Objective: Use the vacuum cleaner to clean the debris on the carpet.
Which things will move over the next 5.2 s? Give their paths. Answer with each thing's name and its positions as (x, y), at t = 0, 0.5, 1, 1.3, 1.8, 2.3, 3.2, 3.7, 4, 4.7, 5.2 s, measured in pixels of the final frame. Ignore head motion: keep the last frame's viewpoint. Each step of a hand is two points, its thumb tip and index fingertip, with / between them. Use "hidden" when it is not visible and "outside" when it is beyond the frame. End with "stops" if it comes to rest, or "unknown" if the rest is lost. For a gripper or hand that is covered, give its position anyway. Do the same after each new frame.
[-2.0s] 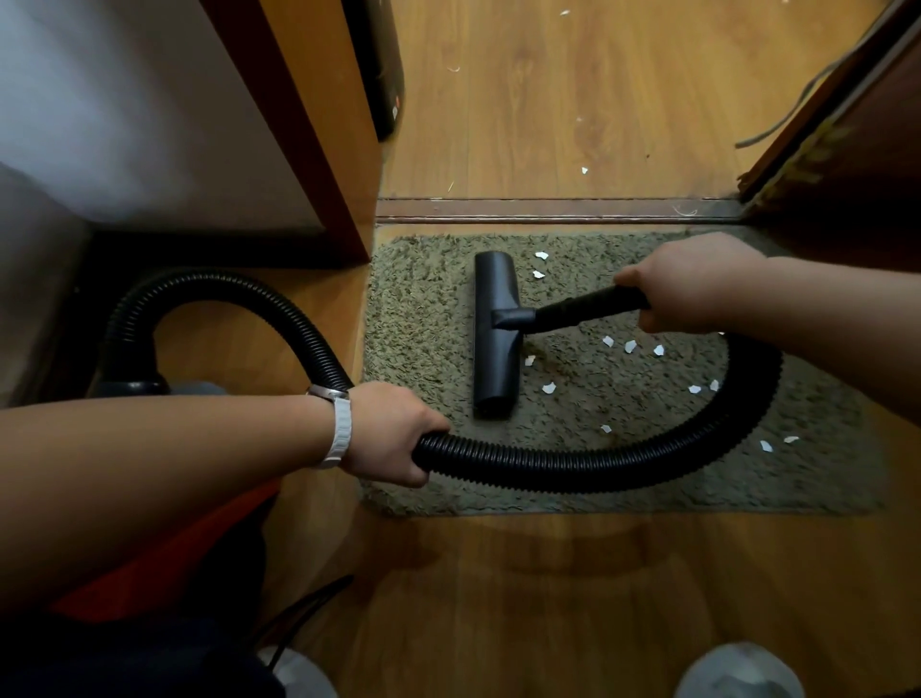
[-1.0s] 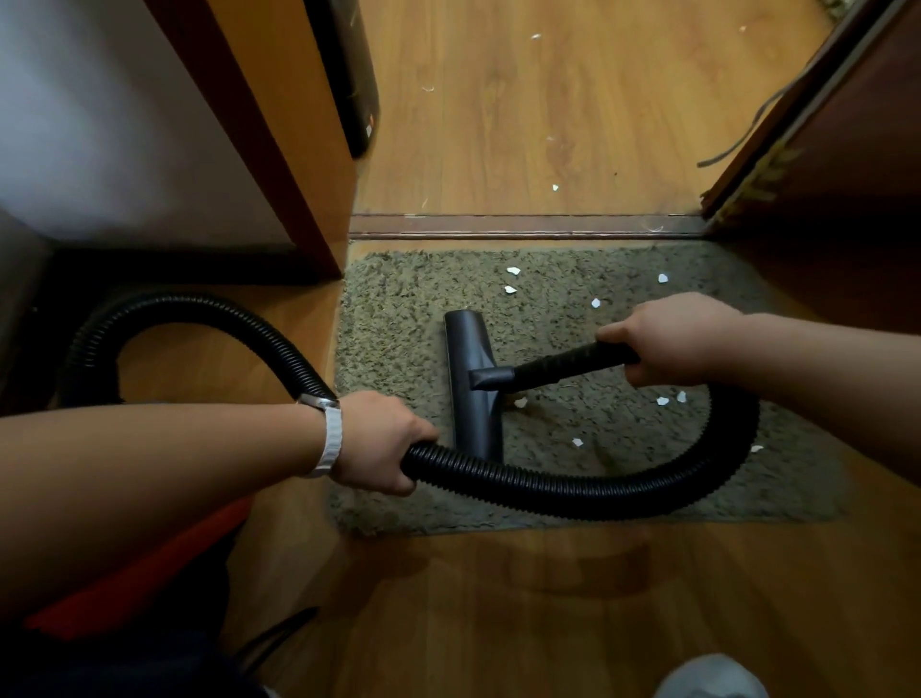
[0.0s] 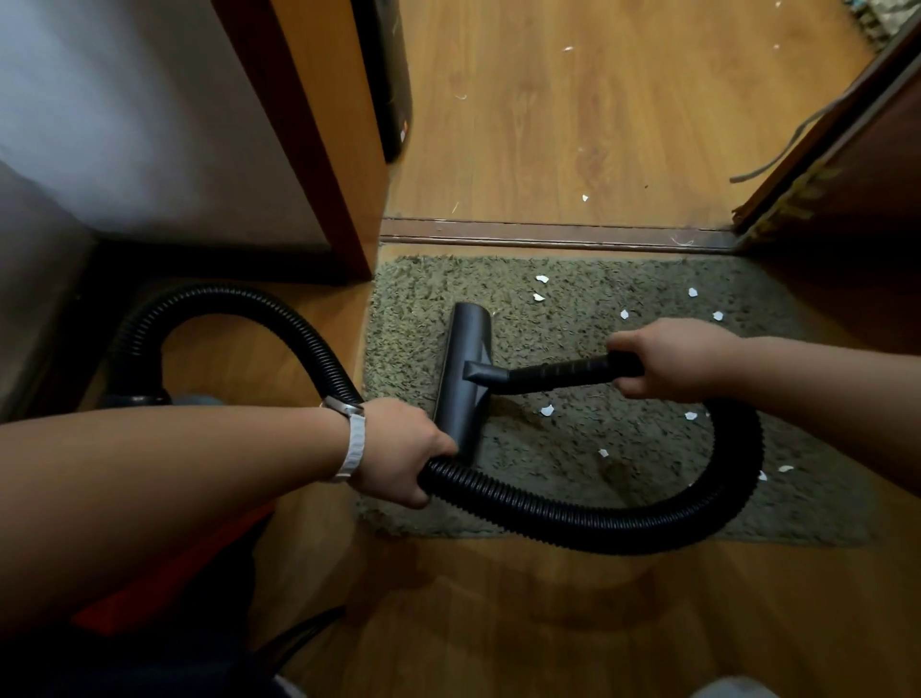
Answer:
black vacuum hose with floor nozzle: (466, 374) (515, 367) (489, 379) (516, 350) (520, 342) (545, 324) (518, 334) (536, 313) (518, 336) (558, 283) (504, 298)
left hand: (427, 491)/(430, 469) (458, 478)/(455, 456) (446, 490)/(445, 468) (452, 476)/(446, 456) (446, 477)/(445, 455) (451, 471)/(450, 450) (448, 470)/(454, 452) (422, 464)/(411, 436) (450, 456)/(432, 430) (458, 437)/(440, 414) (437, 443)/(420, 418)
right hand: (612, 382)/(615, 365) (664, 370)/(671, 358) (631, 367)/(635, 354) (658, 350)/(664, 339) (649, 377)/(666, 367) (665, 373)/(667, 396) (630, 422)/(649, 412) (647, 407)/(657, 401) (656, 405)/(662, 394) (673, 357)/(677, 339) (623, 348)/(618, 334)

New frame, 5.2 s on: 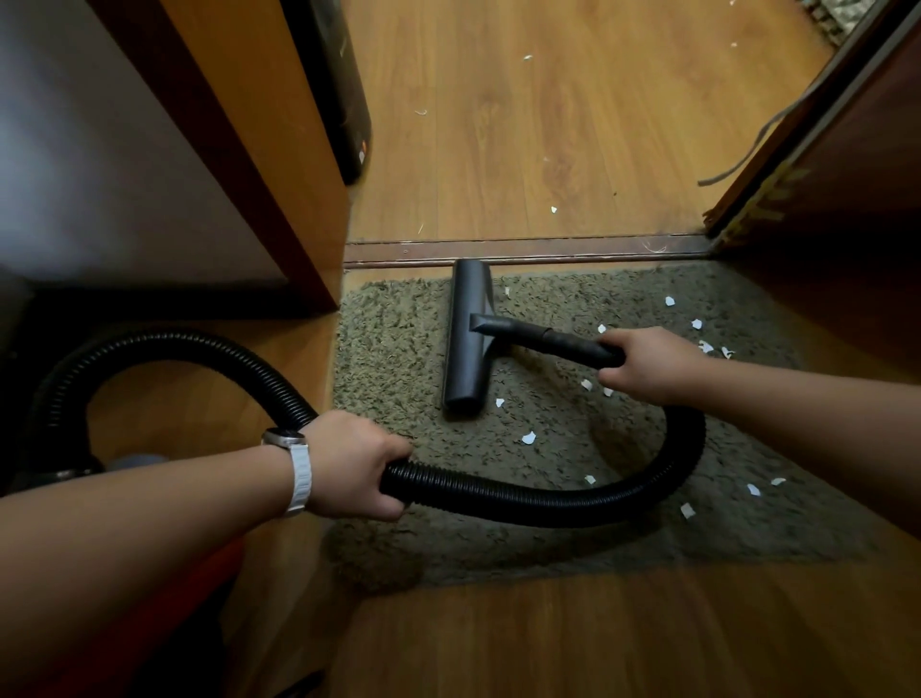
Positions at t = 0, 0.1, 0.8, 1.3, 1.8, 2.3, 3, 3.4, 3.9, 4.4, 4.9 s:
black vacuum hose with floor nozzle: (471, 328) (457, 345) (514, 294) (445, 343) (506, 330) (434, 391) (550, 394) (565, 416) (561, 423) (603, 454) (637, 460)
left hand: (407, 495)/(388, 468) (401, 497)/(384, 468) (412, 491)/(388, 468) (390, 512)/(371, 485) (415, 495)/(393, 471) (403, 516)/(388, 486) (474, 523)/(461, 486) (509, 533)/(478, 499) (506, 549)/(476, 513) (519, 551)/(510, 516) (558, 550)/(549, 517)
right hand: (601, 370)/(595, 356) (591, 376)/(586, 360) (627, 352)/(631, 344) (579, 375)/(576, 365) (640, 377)/(636, 365) (579, 404)/(572, 388) (717, 440)/(714, 433) (727, 464)/(723, 448) (716, 479)/(705, 454) (777, 543)/(767, 522) (800, 534)/(788, 514)

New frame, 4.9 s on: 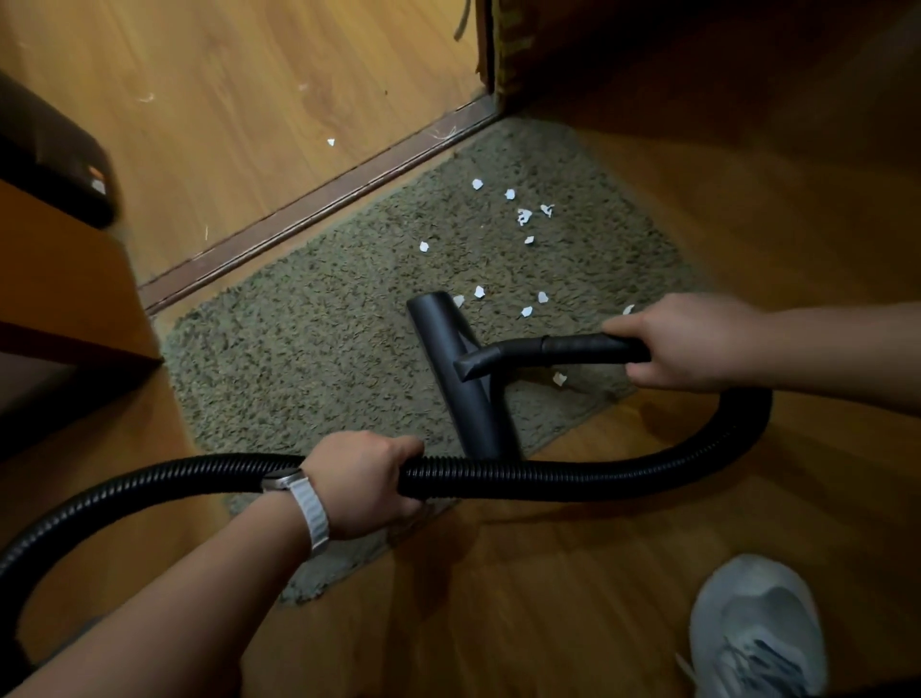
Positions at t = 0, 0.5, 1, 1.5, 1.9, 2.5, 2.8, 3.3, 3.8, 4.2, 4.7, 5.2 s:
black vacuum hose with floor nozzle: (463, 371) (454, 393) (456, 345) (460, 296) (426, 299) (414, 268) (424, 240) (434, 211) (446, 191) (445, 199) (495, 206) (515, 222)
left hand: (425, 490)/(405, 465) (424, 498)/(408, 470) (428, 477)/(409, 456) (424, 453)/(401, 436) (417, 451)/(395, 434) (405, 440)/(382, 422) (403, 434)/(380, 421) (407, 421)/(385, 411) (404, 411)/(381, 403) (409, 408)/(384, 402) (430, 415)/(410, 404) (444, 421)/(423, 407)
right hand: (625, 363)/(613, 349) (616, 377)/(603, 360) (620, 347)/(612, 335) (610, 308)/(601, 297) (577, 296)/(571, 286) (555, 275)/(550, 265) (564, 262)/(562, 253) (574, 244)/(573, 229) (573, 228)/(577, 220) (582, 234)/(580, 219) (628, 248)/(629, 235) (658, 262)/(655, 248)

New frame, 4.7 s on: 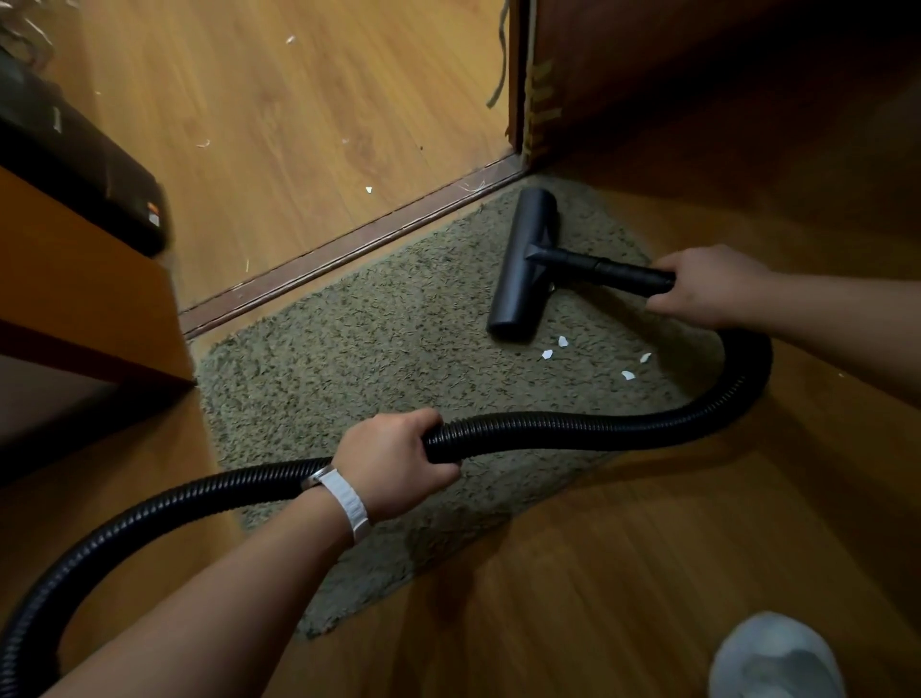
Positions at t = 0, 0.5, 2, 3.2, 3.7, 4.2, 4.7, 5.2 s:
black vacuum hose with floor nozzle: (525, 258) (543, 273) (542, 274) (536, 361) (533, 282) (545, 259) (563, 359) (681, 395)
left hand: (457, 450)/(437, 439) (470, 457)/(450, 443) (475, 463)/(451, 449) (484, 478)/(462, 455) (478, 464)/(451, 453) (476, 462)/(450, 452) (501, 509)/(479, 485) (530, 551)/(502, 522)
right hand: (647, 301)/(648, 288) (676, 315)/(673, 301) (665, 317)/(668, 305) (694, 383)/(682, 363) (659, 316)/(659, 303) (666, 297)/(668, 282) (731, 401)/(718, 380) (824, 477)/(836, 462)

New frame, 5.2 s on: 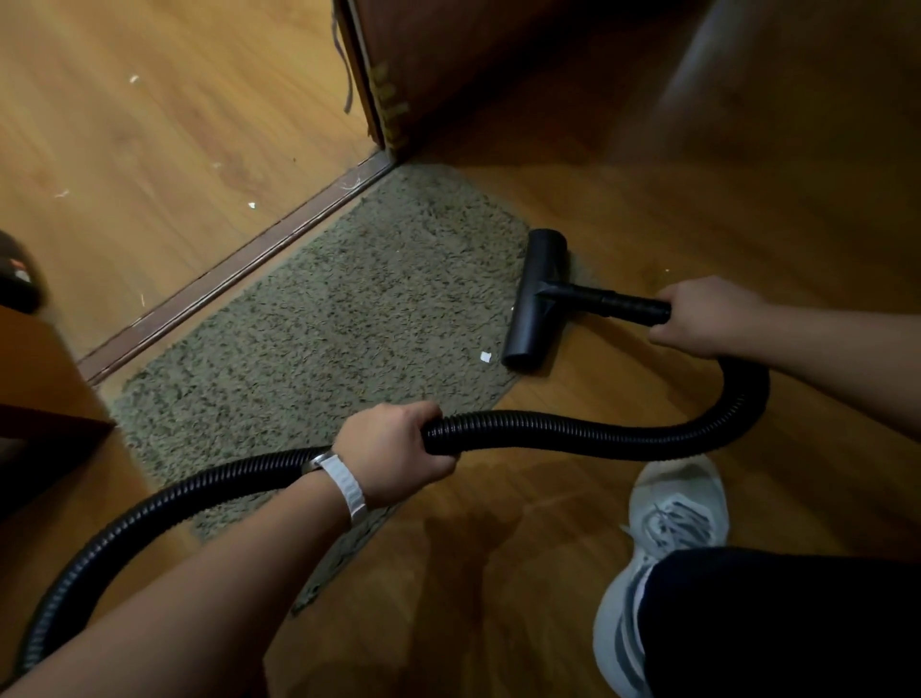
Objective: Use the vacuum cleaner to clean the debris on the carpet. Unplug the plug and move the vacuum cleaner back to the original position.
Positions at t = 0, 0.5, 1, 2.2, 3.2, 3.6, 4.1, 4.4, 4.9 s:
black vacuum hose with floor nozzle: (538, 294) (525, 278) (478, 348) (378, 234) (309, 359) (300, 343) (221, 352) stops
left hand: (456, 444)/(430, 430) (453, 435)/(430, 423) (452, 447)/(434, 427) (366, 391)/(346, 383) (341, 466)/(325, 447) (353, 470)/(338, 424) (146, 465)/(132, 410) outside outside
right hand: (649, 328)/(657, 318) (642, 314)/(640, 299) (609, 353)/(598, 343) (478, 244)/(481, 236) (435, 327)/(431, 318) (431, 326)/(431, 310) (280, 369)/(260, 344) (81, 567)/(37, 533) outside

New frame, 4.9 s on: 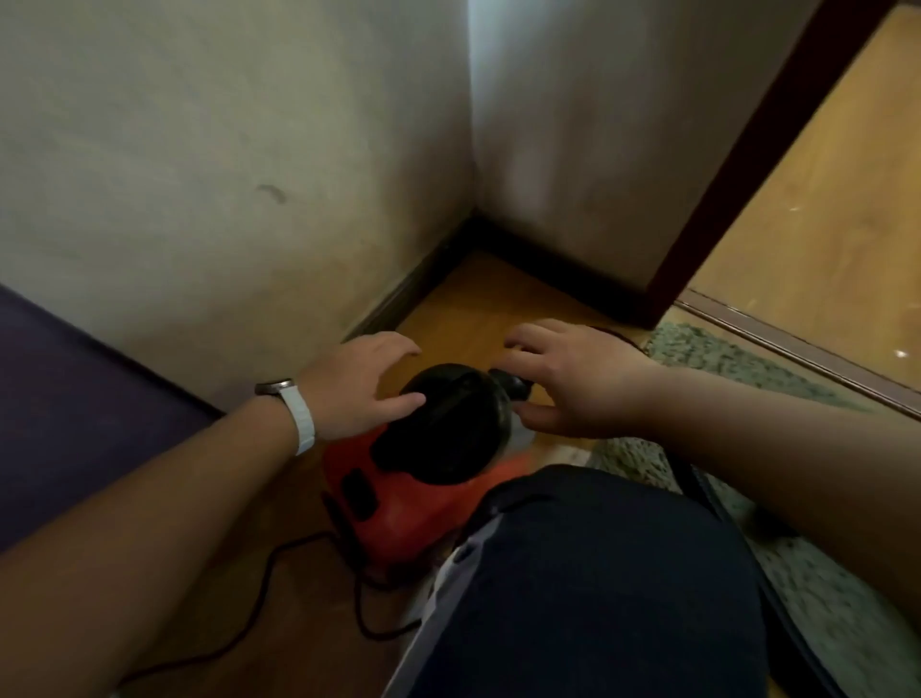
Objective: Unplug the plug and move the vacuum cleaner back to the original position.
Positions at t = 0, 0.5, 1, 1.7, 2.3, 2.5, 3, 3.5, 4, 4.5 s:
left hand: (429, 393)/(418, 345) (371, 502)/(387, 424) (380, 491)/(397, 420) (364, 463)/(352, 414) outside outside unknown
right hand: (509, 413)/(495, 371) (404, 450)/(394, 423) (403, 442)/(409, 419) (465, 431)/(436, 407) (135, 544)/(95, 489) outside outside unknown

